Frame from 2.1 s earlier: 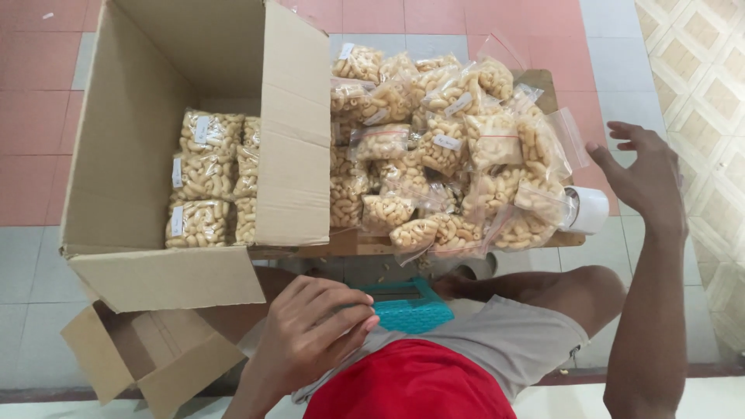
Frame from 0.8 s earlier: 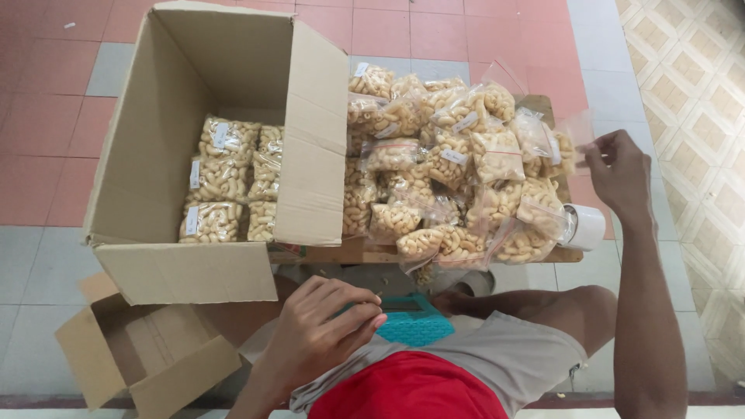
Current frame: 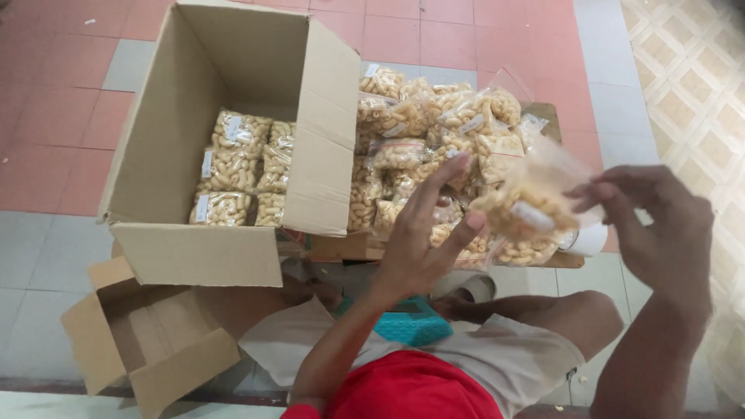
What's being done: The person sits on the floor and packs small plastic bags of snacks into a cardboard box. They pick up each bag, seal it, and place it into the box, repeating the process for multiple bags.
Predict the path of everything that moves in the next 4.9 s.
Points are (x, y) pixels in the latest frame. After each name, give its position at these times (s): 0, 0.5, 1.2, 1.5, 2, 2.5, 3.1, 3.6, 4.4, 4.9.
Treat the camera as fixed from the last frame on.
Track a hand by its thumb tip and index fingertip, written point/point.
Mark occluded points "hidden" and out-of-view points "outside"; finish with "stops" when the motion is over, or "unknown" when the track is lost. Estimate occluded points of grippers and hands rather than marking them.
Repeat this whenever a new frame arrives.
clear zip bag of snacks with white label: (531, 203) (445, 283) (432, 291) (426, 299) (429, 303) (429, 307) (427, 299) (424, 291) (431, 292) (416, 280)
left hand: (477, 218)/(465, 159) (442, 267)/(444, 257) (423, 262)/(433, 257) (416, 254)/(424, 259) (428, 268)/(433, 265) (435, 256)/(426, 267) (433, 259)/(432, 254) (432, 251)/(421, 256) (439, 263)/(429, 265) (428, 246)/(418, 245)
right hand: (595, 182)/(603, 182) (465, 280)/(477, 256) (448, 266)/(449, 274) (434, 273)/(445, 289) (447, 276)/(454, 292) (438, 273)/(441, 284) (431, 272)/(438, 280) (430, 271)/(441, 278) (439, 267)/(437, 266) (430, 252)/(428, 255)

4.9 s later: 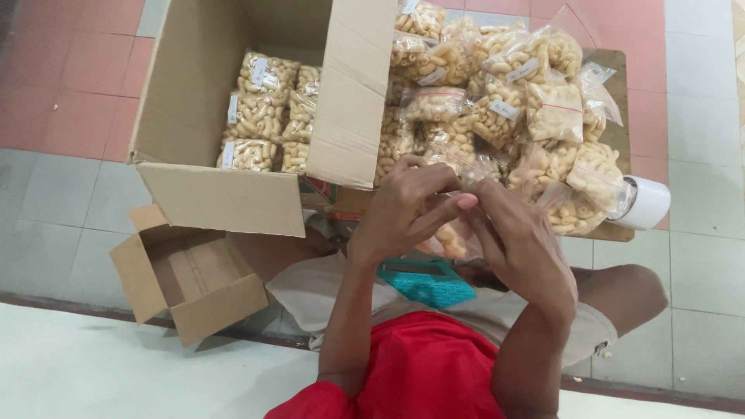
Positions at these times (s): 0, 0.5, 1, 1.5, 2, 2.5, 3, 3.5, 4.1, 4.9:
clear zip bag of snacks with white label: (452, 239) (445, 254) (446, 259) (446, 253) (461, 250) (452, 251) (449, 243) (458, 244) (456, 240) (464, 217)
left hand: (470, 201)/(457, 201) (459, 215)/(444, 224) (470, 236)/(455, 225) (454, 198)/(437, 219) (473, 206)/(464, 210) (459, 197)/(447, 217) (465, 207)/(447, 216) (466, 207)/(452, 218) (465, 203)/(449, 220) (463, 182)/(445, 206)
right hand: (470, 209)/(467, 213) (455, 229)/(457, 235) (481, 229)/(478, 239) (465, 225)/(483, 244) (469, 217)/(476, 215) (460, 218)/(461, 237) (466, 226)/(475, 235) (476, 233)/(484, 247) (478, 233)/(480, 244) unknown

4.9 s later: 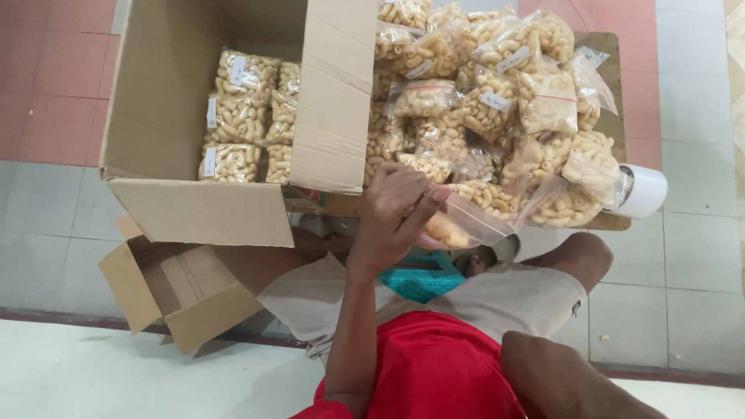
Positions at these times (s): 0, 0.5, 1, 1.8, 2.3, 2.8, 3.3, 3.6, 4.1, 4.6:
clear zip bag of snacks with white label: (454, 227) (452, 227) (447, 229) (438, 252) (436, 254) (432, 253) (428, 251) (447, 254) (448, 255) (441, 254)
left hand: (452, 191)/(434, 215) (446, 190)/(430, 216) (431, 194)/(433, 216) (444, 209)/(432, 221) (451, 215)/(445, 212) (436, 215)/(427, 230) (432, 213)/(423, 228) (459, 220)/(444, 226) (454, 222)/(448, 227) (459, 231)/(441, 235)

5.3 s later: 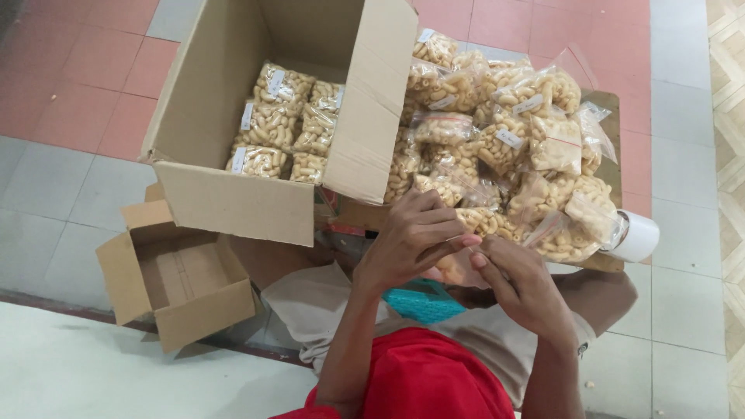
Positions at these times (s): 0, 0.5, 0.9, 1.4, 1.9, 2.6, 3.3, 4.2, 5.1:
clear zip bag of snacks with white label: (460, 267) (462, 262) (457, 268) (457, 266) (465, 264) (458, 265) (461, 271) (463, 262) (459, 241)
left hand: (478, 240)/(456, 245) (476, 238)/(456, 243) (475, 237)/(459, 246) (469, 237)/(450, 246) (479, 235)/(458, 243) (478, 237)/(457, 242) (467, 246)/(457, 245) (481, 238)/(475, 233) (466, 283)/(461, 235)
right hand: (474, 255)/(488, 281) (493, 250)/(470, 251) (473, 252)/(478, 264) (477, 266)/(478, 275) (486, 270)/(488, 249) (475, 260)/(483, 270) (500, 283)/(500, 285) (487, 256)/(492, 224) (485, 212)/(482, 199)

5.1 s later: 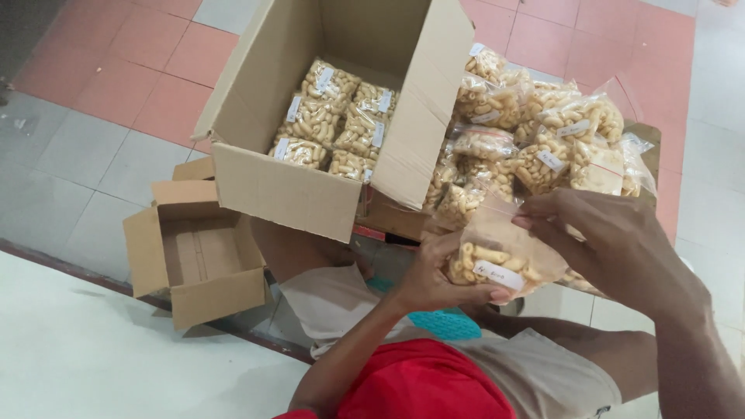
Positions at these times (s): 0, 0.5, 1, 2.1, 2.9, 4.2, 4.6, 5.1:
clear zip bag of snacks with white label: (498, 256) (484, 255) (467, 250) (448, 248) (473, 258) (454, 255) (454, 259) (447, 261)
left hand: (500, 298)/(499, 250) (486, 294)/(482, 246) (473, 268)/(456, 228) (393, 258)/(413, 231) (421, 255)/(455, 224) (404, 242)/(426, 236) (401, 244)/(428, 238) (397, 248)/(429, 240)
right hand: (529, 230)/(527, 217) (486, 220)/(475, 211) (543, 192)/(470, 224) (423, 274)/(449, 234) (490, 275)/(477, 246) (510, 302)/(482, 223) (470, 301)/(473, 233) (444, 283)/(470, 240)

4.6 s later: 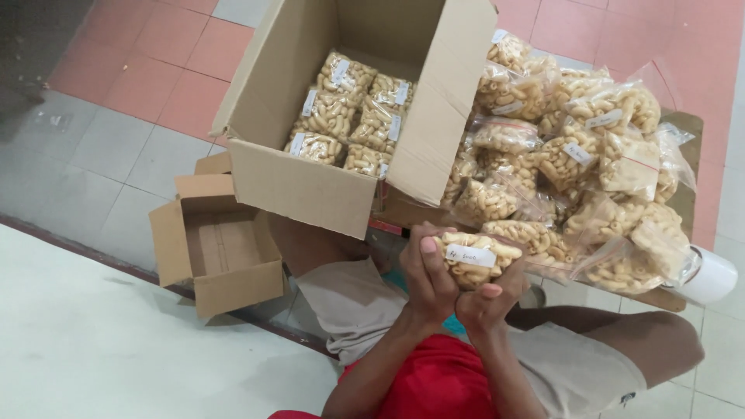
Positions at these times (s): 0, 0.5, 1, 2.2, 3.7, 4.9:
left hand: (420, 241)/(448, 235) (415, 245)/(450, 237) (476, 262)/(421, 246) (471, 257)/(457, 247) (472, 266)/(453, 249) (429, 252)/(443, 241)
right hand: (492, 302)/(496, 230) (464, 281)/(492, 236) (486, 283)/(484, 238) (486, 260)/(497, 248) (477, 242)/(472, 265) (518, 262)/(485, 231)

